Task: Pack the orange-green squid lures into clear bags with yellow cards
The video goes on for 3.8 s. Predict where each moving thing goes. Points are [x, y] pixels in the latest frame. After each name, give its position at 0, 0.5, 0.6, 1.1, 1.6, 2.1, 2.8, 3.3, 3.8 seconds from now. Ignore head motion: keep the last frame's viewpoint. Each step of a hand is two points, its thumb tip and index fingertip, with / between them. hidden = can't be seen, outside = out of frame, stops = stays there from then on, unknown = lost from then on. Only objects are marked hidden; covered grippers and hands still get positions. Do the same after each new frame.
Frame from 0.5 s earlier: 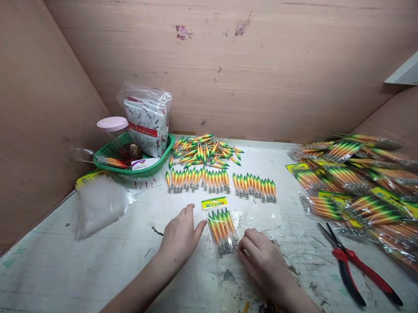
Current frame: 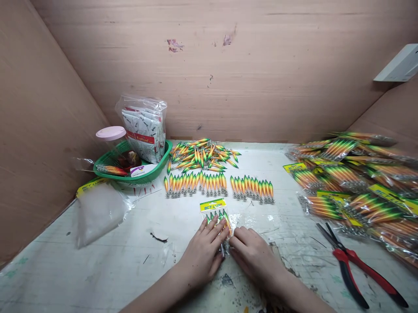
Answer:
clear lure bag with yellow card: [217, 224] [218, 224] [219, 223] [218, 222] [218, 227] [218, 230] [211, 233] [211, 224] [212, 233]
orange-green squid lure: [227, 223] [227, 222] [227, 221] [227, 221] [227, 226] [228, 231] [221, 233] [222, 223] [221, 234]
left hand: [222, 253]/[232, 228] [227, 253]/[233, 231] [228, 252]/[234, 231] [222, 253]/[227, 223] [213, 255]/[202, 237] [212, 257]/[201, 238] [189, 259]/[202, 250] [199, 259]/[215, 230] [195, 266]/[206, 233]
right hand: [236, 244]/[231, 246] [239, 245]/[234, 249] [238, 244]/[234, 247] [241, 250]/[236, 246] [217, 270]/[218, 275] [243, 254]/[246, 260] [227, 265]/[222, 260] [215, 255]/[205, 243] [233, 261]/[224, 251]

